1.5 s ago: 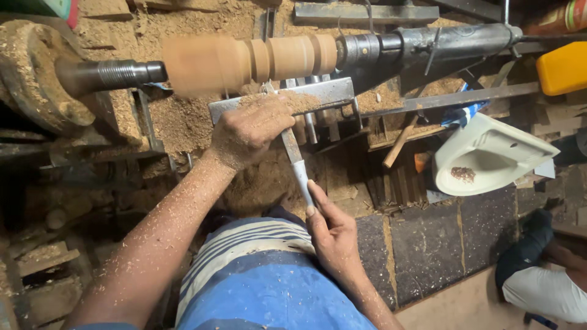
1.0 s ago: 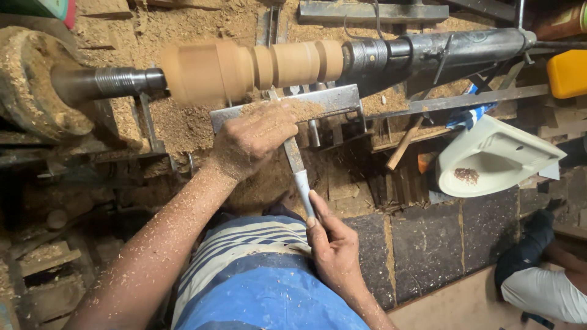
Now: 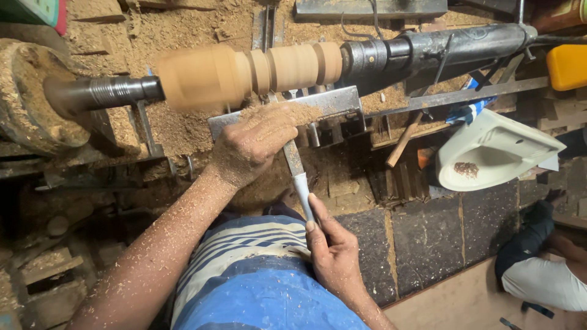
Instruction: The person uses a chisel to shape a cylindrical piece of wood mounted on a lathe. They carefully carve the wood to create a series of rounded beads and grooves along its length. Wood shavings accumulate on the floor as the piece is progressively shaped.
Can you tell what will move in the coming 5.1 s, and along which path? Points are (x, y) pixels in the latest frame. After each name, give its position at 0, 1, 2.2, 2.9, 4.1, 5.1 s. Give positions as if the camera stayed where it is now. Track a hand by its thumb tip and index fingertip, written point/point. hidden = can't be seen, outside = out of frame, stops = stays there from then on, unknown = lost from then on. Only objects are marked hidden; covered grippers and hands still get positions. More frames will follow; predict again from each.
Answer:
flat chisel with white handle: (298, 174) (293, 170) (329, 215) (317, 103) (339, 127) (339, 127)
tapered chisel with pale blue handle: (312, 128) (312, 128) (312, 128) (312, 128) (295, 186) (321, 172)
left hand: (278, 136)/(291, 130) (280, 132)/(291, 128) (232, 234)/(233, 212) unknown
right hand: (308, 225)/(312, 199) (298, 224)/(305, 193) (323, 253)/(327, 251) (304, 137)/(308, 135) (293, 227)/(302, 197) (334, 206)/(331, 178)

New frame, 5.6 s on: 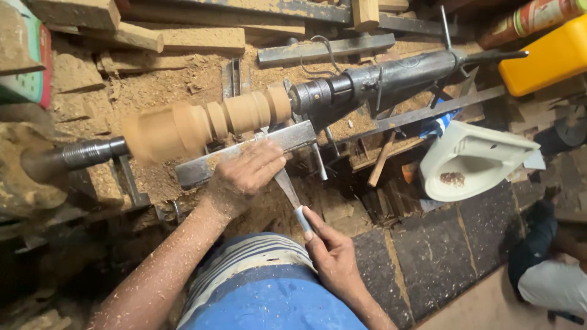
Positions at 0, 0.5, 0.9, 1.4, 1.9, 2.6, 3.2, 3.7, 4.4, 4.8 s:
tapered chisel with pale blue handle: (297, 207) (274, 215) (271, 212) (286, 202) (309, 206) (291, 203) (266, 216) (266, 204) (294, 217) (297, 210)
left hand: (267, 171)/(282, 159) (265, 172)/(274, 163) (264, 174)/(273, 164) (268, 171)/(279, 161) (271, 171)/(283, 159) (266, 175)/(279, 164) (263, 178)/(272, 166) (265, 175)/(274, 165) (268, 174)/(277, 165) (267, 171)/(278, 161)
right hand: (307, 235)/(306, 211) (279, 247)/(285, 221) (275, 249)/(283, 224) (296, 245)/(298, 220) (324, 226)/(318, 202) (304, 247)/(304, 225) (273, 249)/(282, 223) (274, 249)/(284, 226) (307, 233)/(305, 208) (307, 232)/(306, 208)

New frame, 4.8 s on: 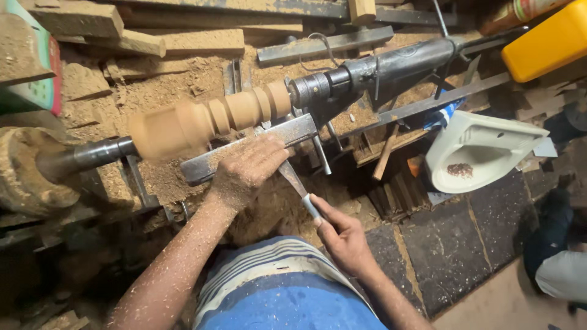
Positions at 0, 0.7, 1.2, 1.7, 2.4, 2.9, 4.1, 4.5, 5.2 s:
tapered chisel with pale blue handle: (305, 196) (295, 208) (274, 207) (274, 205) (283, 207) (309, 192) (287, 206) (281, 206) (273, 204)
right hand: (317, 222)/(314, 198) (301, 237)/(303, 215) (275, 234)/(284, 208) (273, 235)/(283, 211) (285, 235)/(294, 210) (322, 215)/(317, 191) (291, 236)/(294, 216) (283, 238)/(289, 218) (270, 232)/(282, 211)

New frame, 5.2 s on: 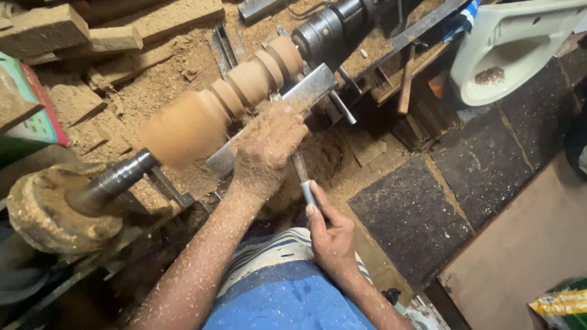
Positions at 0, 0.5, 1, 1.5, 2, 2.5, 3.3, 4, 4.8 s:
tapered chisel with pale blue handle: (305, 182) (302, 183) (302, 184) (310, 177) (330, 164) (329, 151) (317, 162) (321, 160) (327, 139)
left hand: (292, 142)/(300, 127) (291, 141)/(300, 130) (291, 142)/(299, 130) (293, 138)/(301, 124) (284, 134)/(295, 124) (281, 130)/(290, 116) (281, 130)/(288, 122) (279, 134)/(287, 122) (278, 128)/(282, 112)
right hand: (310, 209)/(315, 185) (305, 210)/(310, 185) (307, 213)/(312, 190) (319, 204)/(320, 179) (345, 184)/(336, 159) (349, 167)/(336, 145) (333, 184)/(325, 158) (338, 180)/(330, 154) (349, 153)/(334, 133)

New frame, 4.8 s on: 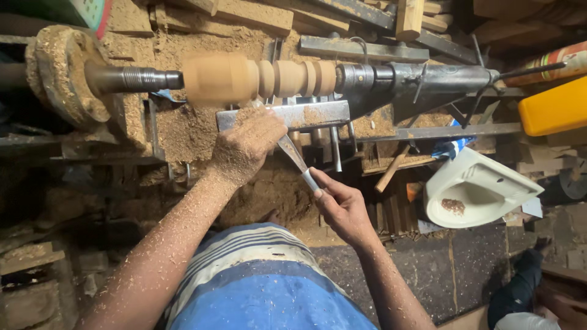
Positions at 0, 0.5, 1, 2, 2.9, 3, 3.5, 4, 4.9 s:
tapered chisel with pale blue handle: (305, 171) (294, 181) (290, 184) (307, 181) (327, 178) (326, 178) (319, 183) (312, 182) (321, 185)
left hand: (272, 137)/(283, 126) (271, 140)/(279, 133) (274, 141)/(284, 135) (290, 138)/(297, 131) (308, 136)/(316, 131) (309, 135)/(315, 131) (307, 139)/(315, 132) (308, 134)/(314, 133) (312, 136)/(320, 134)
right hand: (317, 194)/(313, 172) (300, 206)/(302, 183) (296, 210)/(300, 185) (312, 209)/(315, 186) (332, 204)/(331, 181) (331, 205)/(331, 181) (321, 211)/(323, 189) (311, 211)/(317, 187) (320, 213)/(325, 192)

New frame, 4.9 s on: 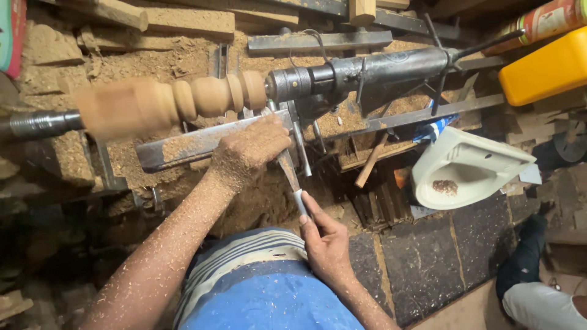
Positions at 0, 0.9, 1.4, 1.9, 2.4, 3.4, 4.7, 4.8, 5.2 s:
tapered chisel with pale blue handle: (297, 192) (307, 187) (301, 192) (293, 196) (312, 185) (293, 193) (300, 183) (307, 181) (312, 174)
right hand: (302, 219)/(305, 195) (316, 213)/(315, 188) (306, 220)/(307, 197) (296, 224)/(301, 202) (322, 212)/(319, 188) (297, 222)/(300, 199) (409, 123)/(432, 97) (349, 190)/(354, 160) (325, 196)/(319, 172)

